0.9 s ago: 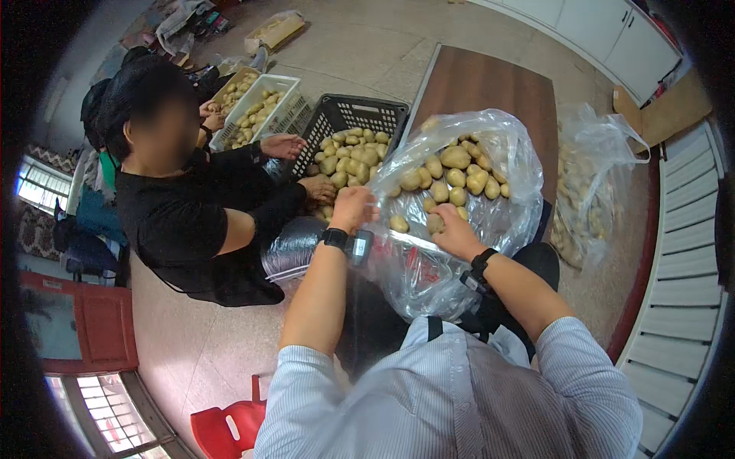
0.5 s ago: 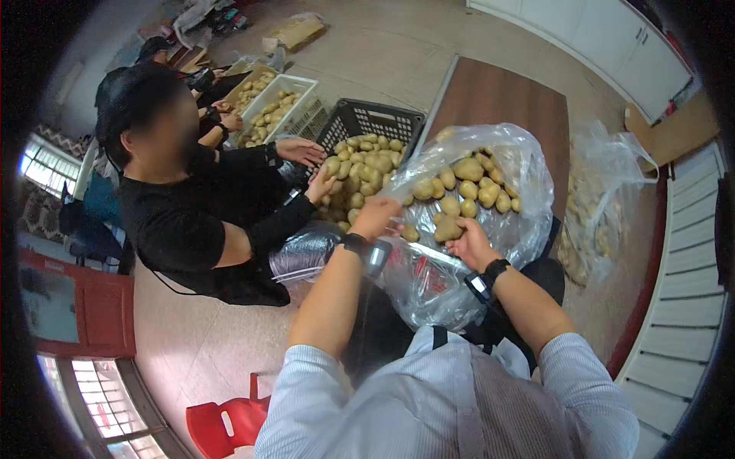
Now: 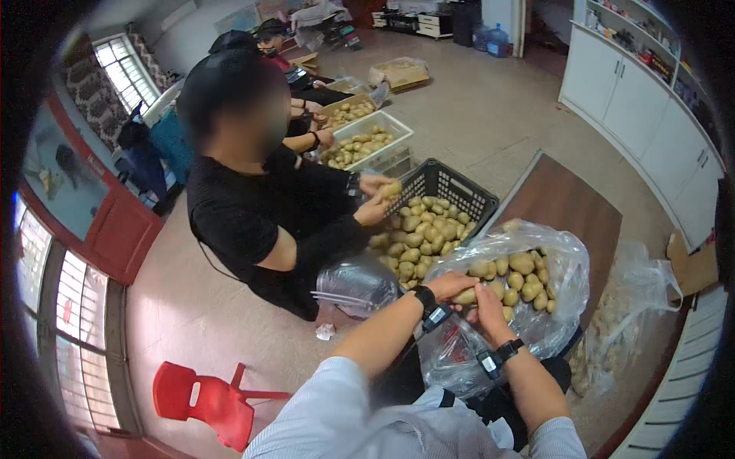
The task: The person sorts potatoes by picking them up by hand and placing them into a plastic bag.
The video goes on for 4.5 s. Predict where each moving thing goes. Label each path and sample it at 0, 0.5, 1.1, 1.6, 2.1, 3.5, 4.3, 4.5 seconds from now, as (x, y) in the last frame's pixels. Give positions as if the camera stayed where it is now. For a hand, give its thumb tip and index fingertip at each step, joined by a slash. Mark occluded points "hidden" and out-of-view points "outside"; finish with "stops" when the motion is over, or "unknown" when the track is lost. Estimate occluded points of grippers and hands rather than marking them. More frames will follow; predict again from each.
large oblong potato: (464, 296) (442, 258) (411, 252) hidden hidden hidden hidden hidden
left hand: (478, 277)/(476, 291) (436, 244)/(444, 249) (418, 249)/(413, 245) (417, 245)/(416, 246) (446, 250)/(442, 247) (437, 242)/(444, 246) (406, 238)/(409, 241) (403, 240)/(405, 243)
right hand: (481, 283)/(470, 290) (484, 302)/(494, 288) (485, 309)/(495, 289) (485, 312)/(488, 297) (477, 313)/(477, 301) (489, 304)/(491, 289) (488, 313)/(486, 304) (487, 316)/(485, 306)

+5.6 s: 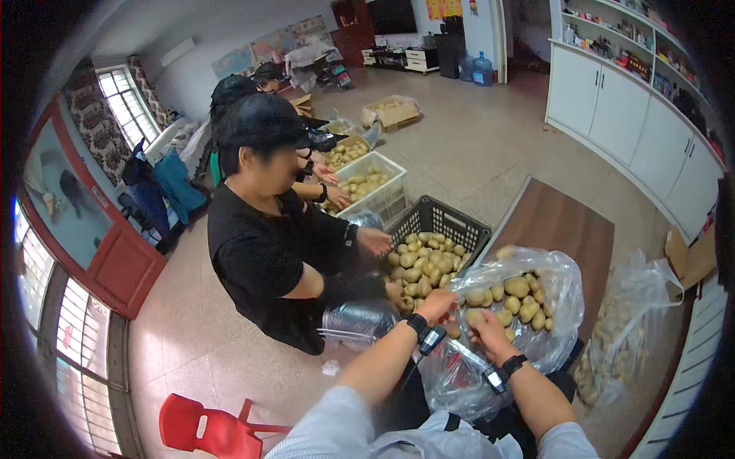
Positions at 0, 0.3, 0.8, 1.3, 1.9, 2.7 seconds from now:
yellow-brown potato: (475, 317) (463, 317) (443, 286) (412, 283) hidden hidden
left hand: (458, 295)/(459, 299) (472, 298)/(472, 309) (435, 274)/(444, 277) (404, 275)/(412, 276) (408, 276)/(411, 278) (435, 280)/(438, 279)
right hand: (473, 320)/(471, 312) (467, 314)/(464, 315) (492, 328)/(501, 311) (501, 336)/(505, 315) (503, 334)/(501, 314) (501, 336)/(501, 320)

